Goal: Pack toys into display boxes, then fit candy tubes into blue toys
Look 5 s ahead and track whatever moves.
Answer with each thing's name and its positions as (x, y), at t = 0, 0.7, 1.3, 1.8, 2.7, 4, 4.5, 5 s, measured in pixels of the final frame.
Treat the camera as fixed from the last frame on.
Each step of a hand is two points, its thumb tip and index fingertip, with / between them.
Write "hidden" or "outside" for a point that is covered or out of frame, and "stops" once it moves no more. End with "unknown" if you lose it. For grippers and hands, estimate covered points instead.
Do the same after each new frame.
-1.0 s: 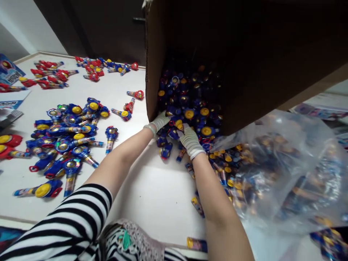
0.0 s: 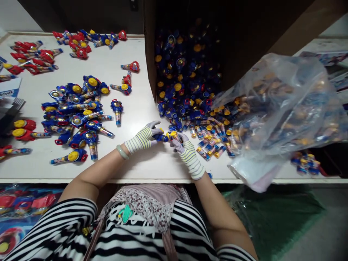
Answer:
blue toy with yellow disc: (159, 136) (156, 140) (156, 139) (153, 142) hidden hidden hidden hidden
candy tube with yellow cap: (175, 137) (168, 149) (166, 150) (164, 154) hidden hidden hidden hidden
blue toy with yellow disc: (173, 131) (173, 131) (173, 131) (173, 131) (173, 131) (155, 136) (151, 136) hidden
left hand: (159, 141)/(163, 133) (161, 134)/(159, 132) (162, 137)/(160, 135) (158, 138)/(157, 135) (130, 115)/(129, 101) (161, 137)/(159, 131) (158, 134)/(157, 130) (140, 114)/(139, 105)
right hand: (172, 140)/(173, 134) (166, 151)/(167, 147) (161, 152)/(164, 152) (163, 150)/(160, 160) (193, 131)/(189, 130) (160, 148)/(165, 151) (157, 145)/(157, 153) (196, 136)/(199, 132)

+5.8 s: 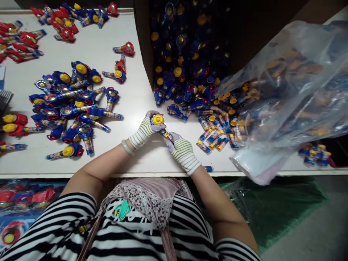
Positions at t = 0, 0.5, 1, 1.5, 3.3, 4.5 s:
candy tube with yellow cap: (169, 137) (168, 137) (162, 143) hidden hidden hidden
blue toy with yellow disc: (175, 111) (175, 111) (175, 111) (175, 111) (160, 131) (94, 111)
candy tube with yellow cap: hidden hidden hidden hidden (168, 149) (113, 107)
left hand: (166, 125)/(159, 114) (166, 127)/(160, 114) (166, 130)/(159, 117) (141, 101)/(136, 88) (167, 136)/(166, 127) unknown
right hand: (167, 139)/(168, 133) (164, 137)/(163, 137) (160, 136)/(154, 146) (202, 124)/(206, 119) (165, 142)/(164, 150) (181, 132)/(180, 126)

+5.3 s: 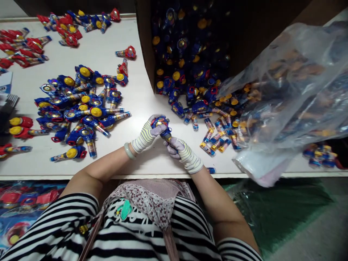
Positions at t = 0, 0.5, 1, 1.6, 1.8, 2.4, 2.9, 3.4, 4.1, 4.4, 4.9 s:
blue toy with yellow disc: (162, 125) (154, 121) hidden hidden hidden hidden hidden hidden hidden hidden hidden
candy tube with yellow cap: (172, 143) (161, 141) hidden hidden hidden hidden hidden hidden hidden hidden hidden
blue toy with yellow disc: hidden hidden (177, 110) (163, 120) (163, 124) (160, 128) hidden hidden hidden hidden hidden
candy tube with yellow cap: hidden hidden hidden (176, 132) (174, 137) (169, 142) hidden hidden hidden hidden hidden
blue toy with yellow disc: hidden hidden hidden hidden hidden hidden hidden (172, 107) (166, 126) (160, 123) (158, 124)
candy tube with yellow cap: hidden hidden hidden hidden hidden hidden hidden (186, 129) (176, 139) (171, 137) (168, 138)
left hand: (167, 125)/(163, 116) (158, 118)/(156, 113) (180, 105)/(172, 97) (168, 122)/(164, 111) (169, 129)/(169, 118) (168, 132)/(166, 123) (142, 96)/(136, 79) (181, 112)/(177, 104) (170, 128)/(170, 117) (167, 124)/(164, 115) (163, 124)/(162, 116)
right hand: (168, 136)/(162, 144) (161, 136)/(156, 140) (190, 124)/(196, 119) (174, 135)/(175, 129) (172, 138)/(173, 133) (162, 140)/(162, 142) (185, 118)/(193, 117) (185, 131)/(186, 128) (171, 139)/(172, 140) (167, 139)/(170, 139) (164, 137)/(165, 143)

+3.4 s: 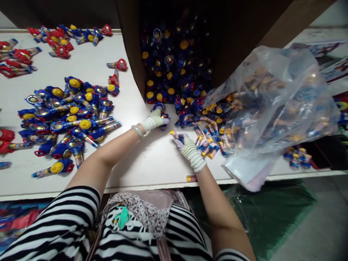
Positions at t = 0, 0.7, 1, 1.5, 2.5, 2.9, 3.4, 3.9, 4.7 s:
blue toy with yellow disc: (162, 116) (155, 135) (150, 132) (147, 134) (98, 97) hidden hidden hidden hidden
candy tube with yellow cap: (176, 136) (166, 147) (161, 145) (157, 147) hidden hidden hidden hidden hidden
blue toy with yellow disc: hidden (185, 137) (185, 137) (185, 137) (185, 137) (177, 136) (157, 146) (156, 148) hidden
candy tube with yellow cap: hidden hidden hidden hidden hidden (194, 140) (168, 151) (167, 157) hidden
left hand: (170, 121)/(167, 112) (159, 137)/(159, 126) (155, 134)/(154, 124) (152, 134)/(151, 126) (122, 108)/(114, 93) (179, 138)/(181, 130) (160, 138)/(162, 139) (160, 144)/(161, 144) unknown
right hand: (175, 139)/(176, 135) (161, 148)/(163, 148) (157, 147)/(160, 148) (153, 146)/(155, 152) (194, 143)/(202, 139) (193, 143)/(194, 138) (165, 151)/(163, 152) (160, 155)/(159, 162) (197, 132)/(202, 126)

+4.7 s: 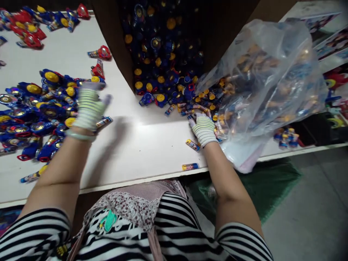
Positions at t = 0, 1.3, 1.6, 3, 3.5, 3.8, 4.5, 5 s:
blue toy with yellow disc: hidden (146, 127) (147, 131) (140, 134) (140, 133) (50, 102) hidden hidden
candy tube with yellow cap: hidden (161, 138) (159, 142) (150, 149) (146, 148) (83, 118) hidden hidden
blue toy with yellow disc: hidden (147, 115) (147, 115) (147, 115) (147, 115) (147, 115) (142, 118) (146, 133)
candy tube with yellow cap: hidden hidden hidden hidden hidden hidden (164, 133) (156, 149)
right hand: (192, 120)/(196, 114) (158, 141)/(158, 134) (154, 143)/(155, 138) (143, 145)/(143, 150) (138, 145)/(139, 148) (161, 134)/(163, 126) (161, 135)/(161, 128) (154, 138)/(148, 149)

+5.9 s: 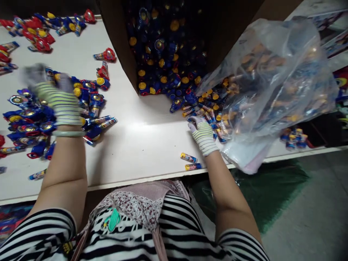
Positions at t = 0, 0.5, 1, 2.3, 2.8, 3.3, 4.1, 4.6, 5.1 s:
blue toy with yellow disc: (176, 105) (174, 114) (148, 120) (133, 122) hidden hidden hidden hidden hidden
candy tube with yellow cap: hidden (186, 122) (163, 133) (146, 140) hidden hidden hidden hidden hidden
blue toy with yellow disc: hidden (186, 104) (186, 104) (186, 104) (186, 104) (175, 113) (154, 131) (150, 136) hidden
candy tube with yellow cap: hidden hidden hidden hidden hidden (189, 132) (169, 137) (164, 146) hidden
right hand: (190, 123)/(189, 116) (185, 124)/(183, 118) (158, 135)/(159, 129) (140, 135)/(142, 140) (194, 128)/(192, 122) (190, 131)/(189, 126) (166, 140)/(168, 136) (157, 142)/(159, 150) (158, 135)/(161, 127)

